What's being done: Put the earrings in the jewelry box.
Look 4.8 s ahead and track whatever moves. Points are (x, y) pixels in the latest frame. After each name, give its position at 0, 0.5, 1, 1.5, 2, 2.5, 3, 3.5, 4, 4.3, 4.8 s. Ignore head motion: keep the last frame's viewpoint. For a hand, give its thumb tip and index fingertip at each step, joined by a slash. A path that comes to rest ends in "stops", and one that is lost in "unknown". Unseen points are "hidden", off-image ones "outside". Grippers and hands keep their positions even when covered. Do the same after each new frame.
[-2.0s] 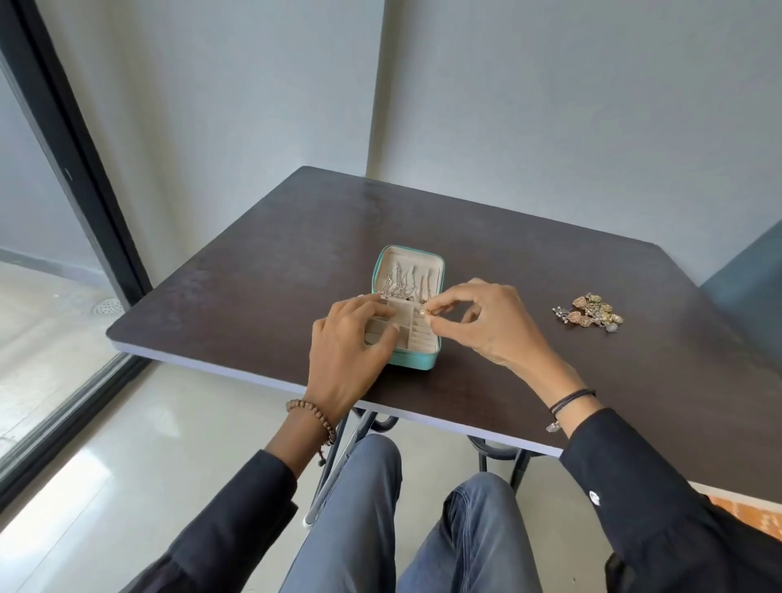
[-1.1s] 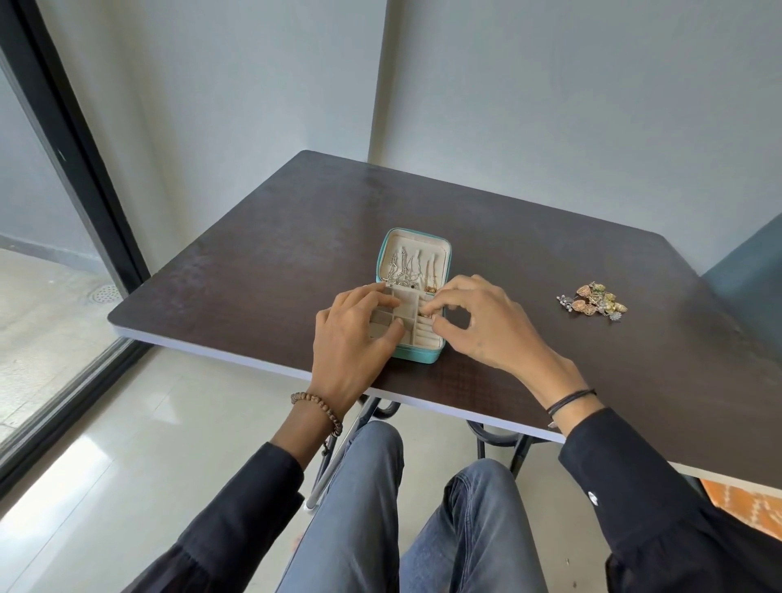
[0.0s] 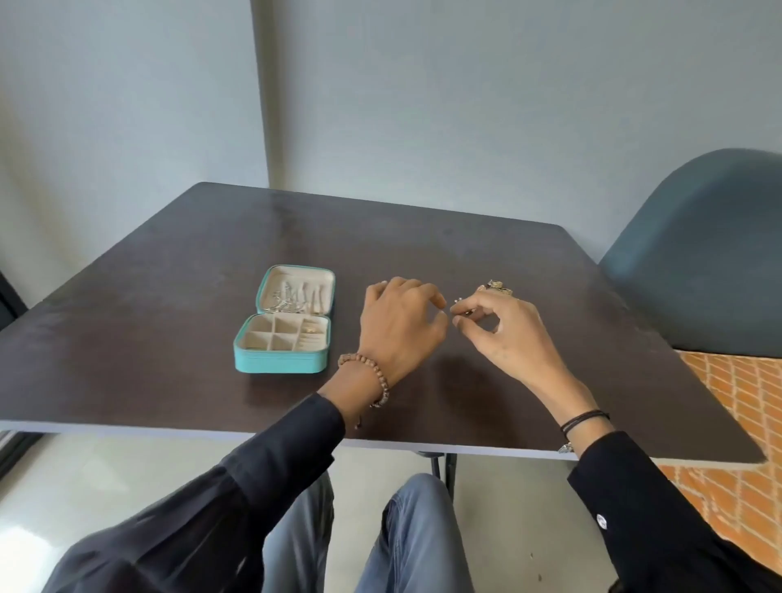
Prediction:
small gold earring: hidden hidden (512, 302) (507, 303) (485, 297) (439, 311) (395, 302) (353, 278) (316, 324) (312, 344) (307, 350)
left hand: (440, 308)/(442, 300) (514, 326)/(521, 304) (503, 316)/(504, 302) (487, 311)/(508, 292) (482, 298)/(490, 291) (433, 317)/(437, 299) (387, 312)/(389, 288) (340, 285)/(343, 267) (284, 333)/(287, 314) (284, 348)/(280, 326) (283, 346)/(270, 317)
right hand: (458, 323)/(453, 318) (528, 317)/(525, 309) (513, 305)/(511, 306) (510, 306)/(508, 314) (499, 299)/(490, 297) (455, 328)/(450, 307) (397, 319)/(401, 293) (352, 290)/(354, 276) (315, 329)/(311, 319) (316, 348)/(308, 341) (311, 352)/(301, 344)

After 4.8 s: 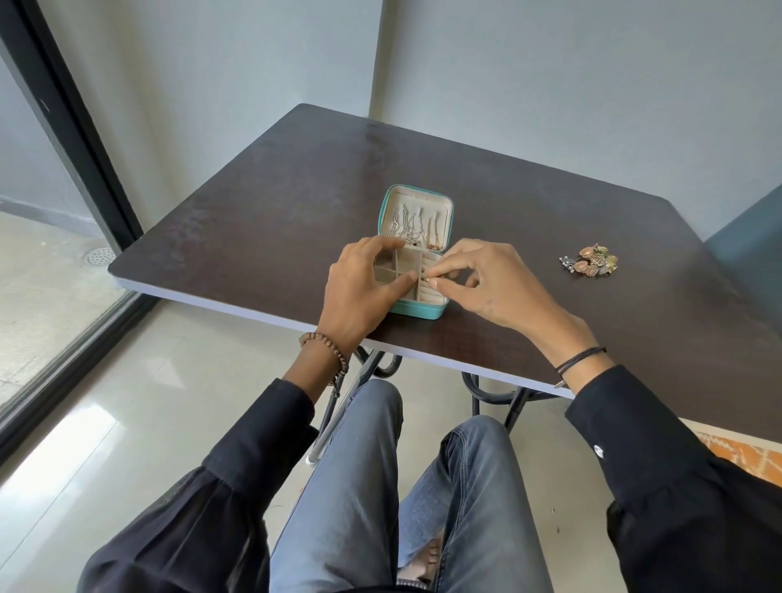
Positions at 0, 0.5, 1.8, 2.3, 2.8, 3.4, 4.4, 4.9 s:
small gold earring: hidden hidden hidden (612, 260) (622, 259) (606, 255) (534, 235) (524, 217)
left hand: (414, 270)/(402, 241) (414, 272)/(403, 243) (609, 274)/(613, 251) (605, 266)/(607, 254) (612, 254)/(624, 241) (598, 275)/(607, 254) (528, 243)/(530, 225) (516, 225)/(511, 211)
right hand: (436, 281)/(425, 272) (443, 278)/(432, 274) (633, 260)/(627, 250) (621, 264)/(613, 263) (632, 264)/(623, 264) (614, 261)/(605, 260) (544, 239)/(536, 225) (534, 226)/(520, 215)

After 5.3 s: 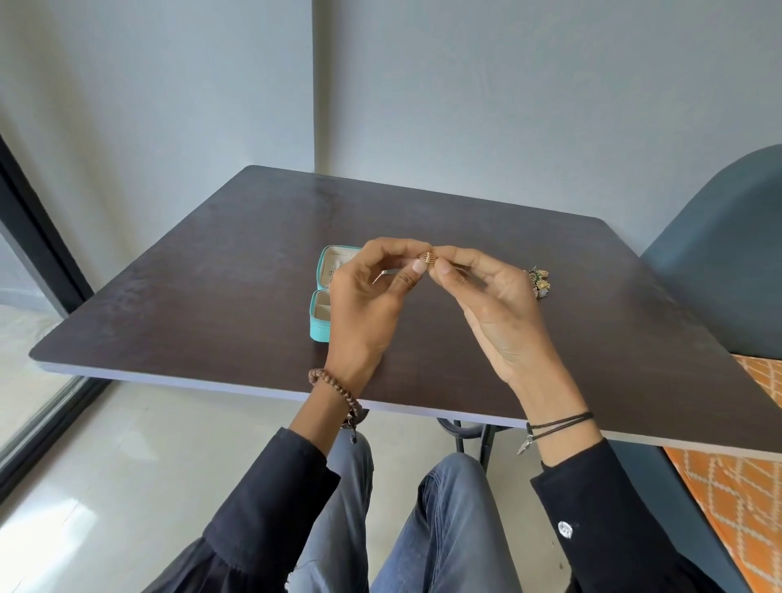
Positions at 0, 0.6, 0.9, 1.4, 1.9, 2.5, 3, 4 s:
small gold earring: (429, 257) (381, 267) (373, 286) (370, 327) (374, 327) (371, 321) stops
left hand: (421, 264)/(418, 253) (385, 271)/(363, 231) (355, 292)/(349, 267) (336, 328)/(343, 308) (335, 328)/(340, 308) (352, 304)/(358, 296) (429, 278)/(435, 277) (546, 295)/(543, 276)
right hand: (441, 270)/(433, 255) (392, 275)/(389, 261) (381, 292)/(378, 280) (376, 330)/(368, 321) (382, 332)/(375, 328) (386, 324)/(375, 321) (449, 292)/(437, 289) (553, 284)/(542, 271)

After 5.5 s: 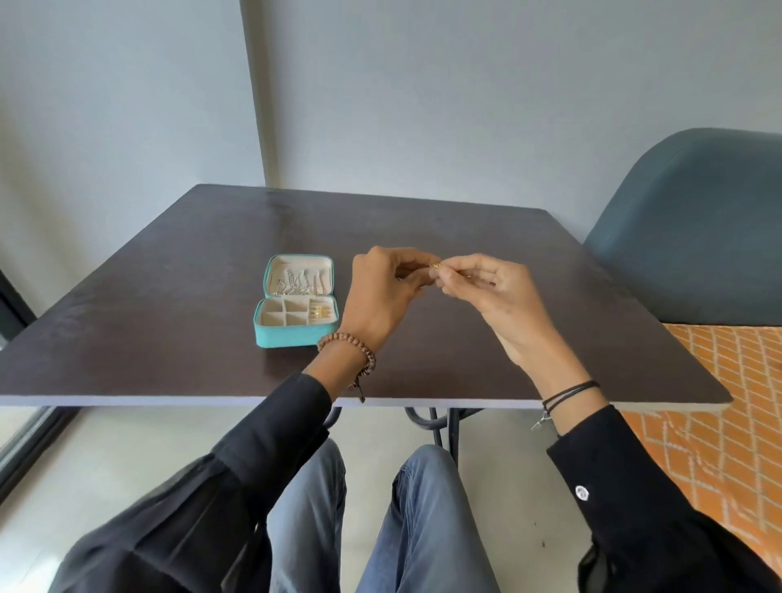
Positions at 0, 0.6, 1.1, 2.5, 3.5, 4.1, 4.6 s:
small gold earring: (434, 271) (386, 286) (354, 284) (318, 327) (320, 333) (320, 336) (299, 321)
left hand: (433, 270)/(435, 263) (386, 289)/(379, 275) (348, 288)/(346, 276) (295, 335)/(288, 310) (295, 336)/(287, 313) (293, 334)/(286, 314) (266, 317)/(261, 299)
right hand: (444, 275)/(440, 270) (394, 305)/(392, 281) (350, 294)/(354, 275) (324, 333)/(319, 325) (324, 336)/(314, 327) (332, 336)/(319, 338) (308, 319)/(301, 313)

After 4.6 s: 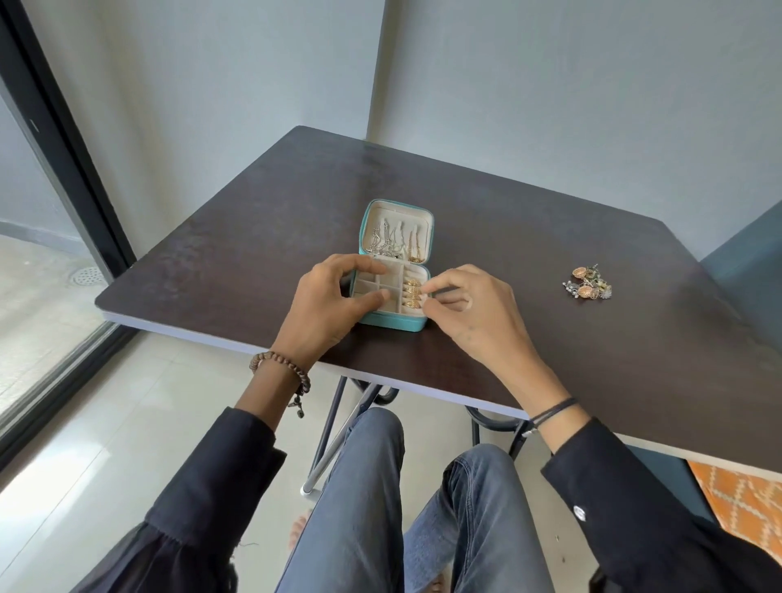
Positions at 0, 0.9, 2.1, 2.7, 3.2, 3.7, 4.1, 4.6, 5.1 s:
small gold earring: (415, 302) (401, 287) stops
peach teardrop earring: hidden hidden (579, 258) (588, 246) (567, 238) (568, 249) (568, 248) (580, 248) (579, 248)
peach teardrop earring: hidden hidden hidden hidden (586, 269) (581, 273) (578, 276) (595, 258) (599, 252)
left hand: (386, 291)/(383, 270) (525, 275)/(529, 274) (593, 265)/(595, 245) (590, 251)/(584, 239) (569, 239)/(570, 238) (570, 247)/(566, 250) (570, 246)/(568, 249) (583, 247)/(578, 248) (579, 250)/(576, 251)
right hand: (428, 302)/(422, 294) (539, 286)/(538, 281) (583, 258)/(581, 260) (595, 257)/(589, 264) (595, 268)/(591, 259) (586, 276)/(572, 271) (584, 278)/(570, 277) (597, 256)/(596, 262) (604, 258)/(607, 250)

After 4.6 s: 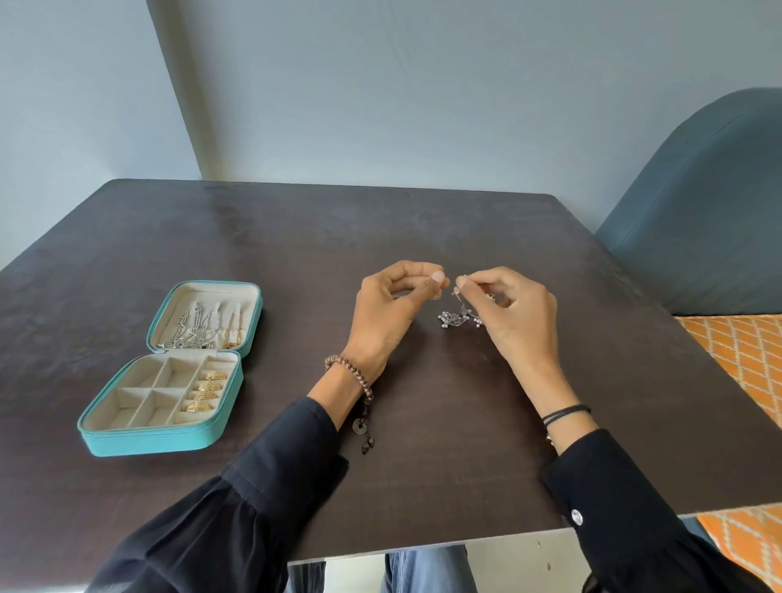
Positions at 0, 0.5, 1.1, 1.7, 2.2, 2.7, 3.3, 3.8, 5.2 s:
peach teardrop earring: (439, 278) (439, 277) (431, 273) (394, 278) (367, 267) (345, 280) stops
peach teardrop earring: (461, 284) (461, 277) (439, 285) (410, 283) (381, 273) (357, 280) stops
silver dangling earring: (474, 319) (474, 319) (474, 319) (474, 319) hidden hidden hidden (481, 320) (491, 314)
left hand: (442, 276)/(440, 275) (440, 279)/(441, 277) (435, 277)/(433, 273) (393, 255)/(394, 252) (359, 248)/(364, 248) (352, 258)/(349, 263) (359, 258)/(359, 259) (449, 315)/(448, 305) (445, 303)/(461, 296)
right hand: (463, 280)/(465, 287) (471, 281)/(470, 273) (442, 290)/(434, 282) (405, 258)/(405, 256) (378, 249)/(376, 253) (350, 265)/(352, 266) (397, 266)/(396, 265) (485, 315)/(484, 309) (509, 304)/(506, 303)

